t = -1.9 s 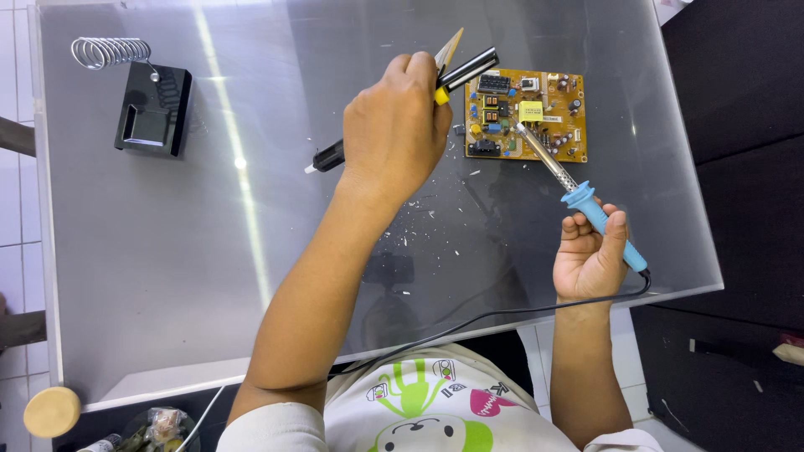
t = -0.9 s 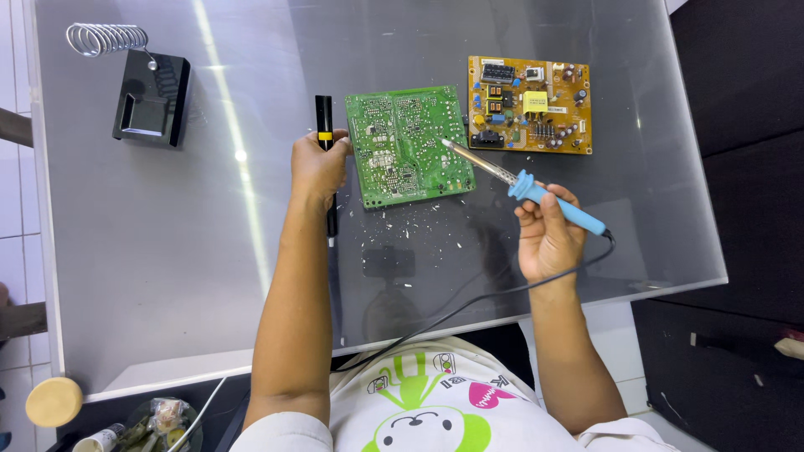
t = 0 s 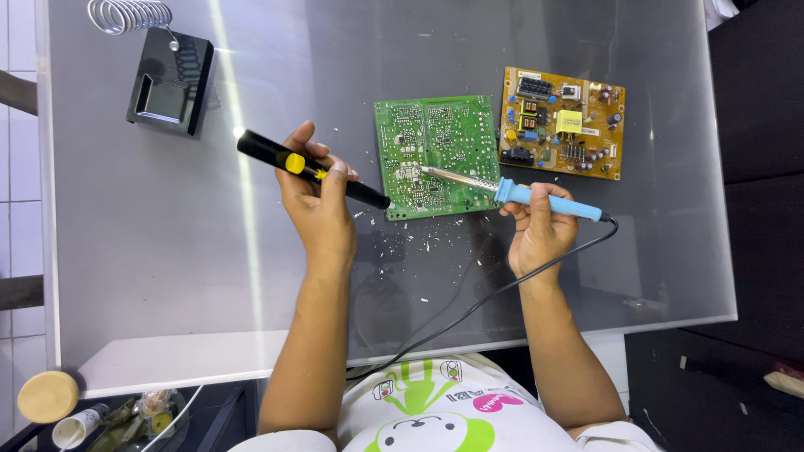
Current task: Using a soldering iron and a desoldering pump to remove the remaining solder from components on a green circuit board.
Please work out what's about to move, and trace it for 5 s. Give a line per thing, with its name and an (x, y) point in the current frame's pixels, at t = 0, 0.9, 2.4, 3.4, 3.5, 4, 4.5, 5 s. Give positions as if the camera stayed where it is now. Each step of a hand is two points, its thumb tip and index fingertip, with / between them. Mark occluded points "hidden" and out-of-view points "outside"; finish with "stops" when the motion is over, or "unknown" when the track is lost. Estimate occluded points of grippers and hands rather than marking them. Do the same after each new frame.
blue-handled soldering iron: (510, 192) (509, 192) (502, 196) (516, 199) (523, 202) (509, 209) stops
black and yellow desoldering pump: (317, 172) (339, 185) (335, 179) (373, 161) (368, 157) (285, 181) (296, 180) (316, 178)
left hand: (340, 163)/(305, 130) (358, 173)/(322, 143) (351, 165)/(296, 136) (393, 151)/(365, 116) (389, 148)/(362, 115) (222, 169)/(294, 173) (260, 169)/(287, 165) (278, 167)/(319, 167)
right hand: (540, 188)/(536, 188) (537, 190)/(534, 191) (515, 201)/(522, 197) (544, 199)/(540, 197) (554, 204)/(550, 203) (536, 213)/(535, 214) (531, 211)/(529, 213) (530, 211)/(528, 213)

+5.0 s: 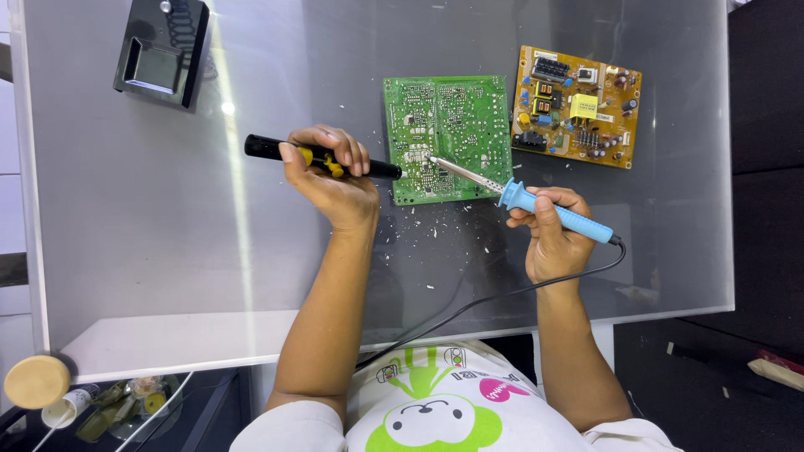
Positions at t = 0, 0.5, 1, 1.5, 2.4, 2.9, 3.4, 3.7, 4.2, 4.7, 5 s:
blue-handled soldering iron: (516, 196) (519, 193) (512, 199) (517, 200) (542, 200) (516, 211) (501, 214) (499, 216) (475, 234) (482, 226) (461, 235)
black and yellow desoldering pump: (324, 158) (338, 158) (343, 153) (362, 141) (277, 175) (315, 174) (356, 179) (365, 183) (359, 155) (362, 148) (366, 147)
left hand: (284, 145)/(328, 147) (316, 140)/(350, 152) (334, 128)/(353, 146) (376, 121)/(368, 123) (221, 157)/(283, 166) (288, 162)/(313, 147) (372, 170)/(376, 164) (386, 154)/(383, 156) (379, 128)/(379, 115) (382, 122)/(384, 109) (387, 121)/(389, 110)
right hand: (543, 198)/(540, 200) (529, 198)/(536, 199) (520, 214)/(529, 211) (532, 207)/(535, 205) (579, 201)/(565, 199) (542, 217)/(536, 215) (515, 222)/(516, 220) (511, 226)/(512, 224) (473, 254)/(483, 242) (486, 235)/(493, 229) (458, 253)/(461, 245)

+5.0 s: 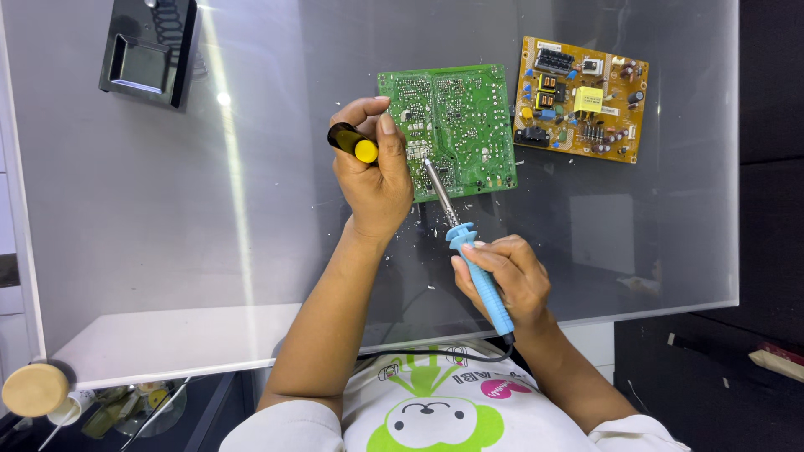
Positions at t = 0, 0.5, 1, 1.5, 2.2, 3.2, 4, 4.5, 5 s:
blue-handled soldering iron: (462, 237) (489, 228) (493, 222) (498, 222) (492, 223) (501, 216) (499, 203) (493, 208) (494, 210)
black and yellow desoldering pump: (363, 149) (357, 146) (338, 150) (349, 156) (345, 153) (346, 156) (350, 153) (349, 157) (339, 155)
left hand: (385, 122)/(387, 111) (370, 117)/(371, 103) (341, 118)/(341, 105) (357, 123)/(359, 112) (351, 122)/(353, 109) (353, 124)/(355, 113) (356, 123)/(359, 111) (355, 124)/(359, 113) (369, 131)/(313, 104)
right hand: (459, 256)/(463, 248) (500, 236)/(504, 229) (502, 235)/(507, 223) (509, 236)/(512, 223) (502, 235)/(507, 222) (513, 228)/(517, 216) (507, 217)/(509, 210) (502, 233)/(500, 221) (502, 234)/(501, 223)

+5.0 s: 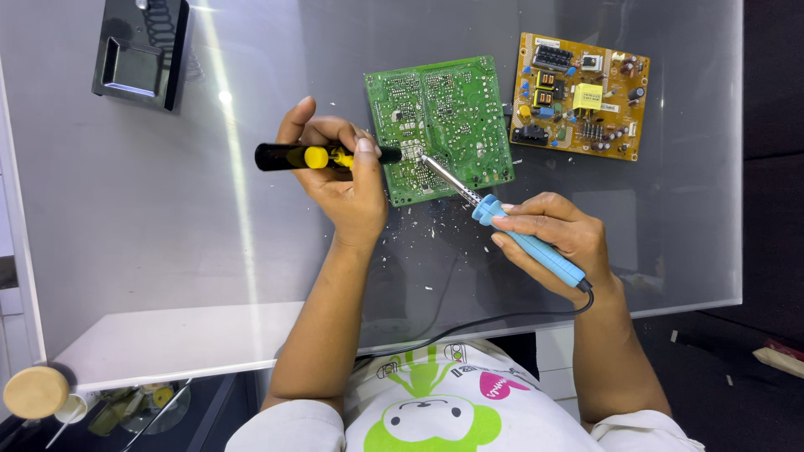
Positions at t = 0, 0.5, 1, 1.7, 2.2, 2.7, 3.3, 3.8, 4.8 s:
blue-handled soldering iron: (490, 211) (494, 210) (575, 172) (553, 147) (522, 155) (535, 166) (614, 164) (544, 158) (518, 141)
black and yellow desoldering pump: (332, 157) (358, 142) (336, 143) (294, 165) (360, 176) (355, 180) (303, 150) (366, 179) (363, 175)
left hand: (362, 133)/(304, 107) (383, 129)/(339, 94) (350, 124)/(330, 90) (264, 151)/(260, 129) (356, 137)/(364, 118) (349, 126)/(358, 119) (329, 140)/(286, 105) (391, 164)/(354, 128) (389, 161)/(358, 127)
right hand: (499, 235)/(497, 224) (502, 231)/(501, 218) (605, 188)/(597, 177) (578, 161)/(576, 148) (550, 167)/(544, 155) (563, 181)/(554, 168) (607, 193)/(639, 181) (584, 153)/(573, 148) (548, 131)/(549, 130)

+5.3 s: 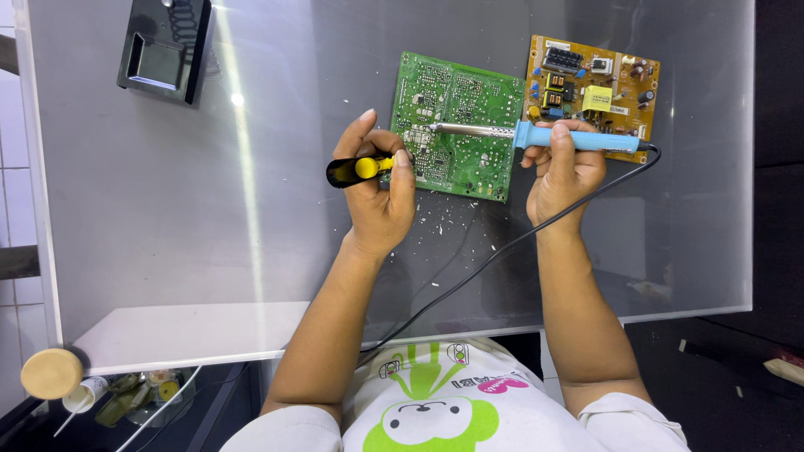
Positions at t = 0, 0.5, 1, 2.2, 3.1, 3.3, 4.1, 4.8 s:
blue-handled soldering iron: (528, 136) (528, 122) (527, 105) (527, 113) (527, 118) (529, 119) (526, 136) (528, 171)
black and yellow desoldering pump: (373, 167) (370, 167) (372, 166) (358, 115) (301, 121) (324, 121) (357, 119) (305, 139)
left hand: (399, 154)/(370, 117) (398, 153)/(366, 117) (398, 155)/(368, 119) (381, 97)/(336, 66) (320, 99)/(262, 78) (342, 104)/(290, 77) (374, 100)/(328, 71) (200, 135)/(318, 154)
right hand: (559, 126)/(559, 126) (557, 110)/(559, 111) (551, 88)/(552, 89) (552, 107)/(556, 102) (551, 111)/(554, 106) (552, 113)/(555, 108) (549, 138)/(553, 131) (552, 180)/(558, 176)

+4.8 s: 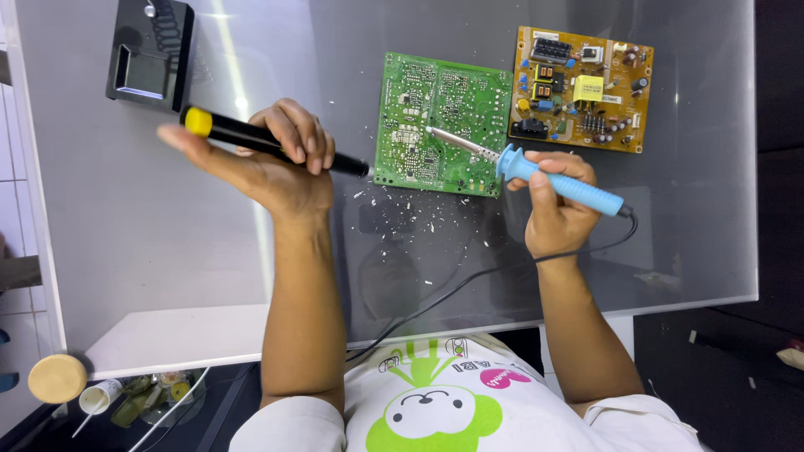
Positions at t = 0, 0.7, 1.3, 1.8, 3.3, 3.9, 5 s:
blue-handled soldering iron: (514, 164) (483, 182) (477, 173) (426, 139) (495, 171) (452, 186) (481, 183)
black and yellow desoldering pump: (278, 143) (267, 142) (289, 156) (375, 181) (357, 157) (363, 160) (311, 94)
left hand: (170, 144)/(293, 157) (221, 116)/(252, 76) (254, 132)/(258, 83) (381, 181)/(421, 145) (375, 157)/(370, 149) (376, 160)/(371, 150) (341, 88)/(331, 61)
right hand: (538, 174)/(545, 169) (497, 198)/(506, 193) (493, 202)/(499, 193) (393, 199)/(410, 180) (537, 183)/(531, 178) (454, 202)/(467, 201) (501, 196)/(504, 195)

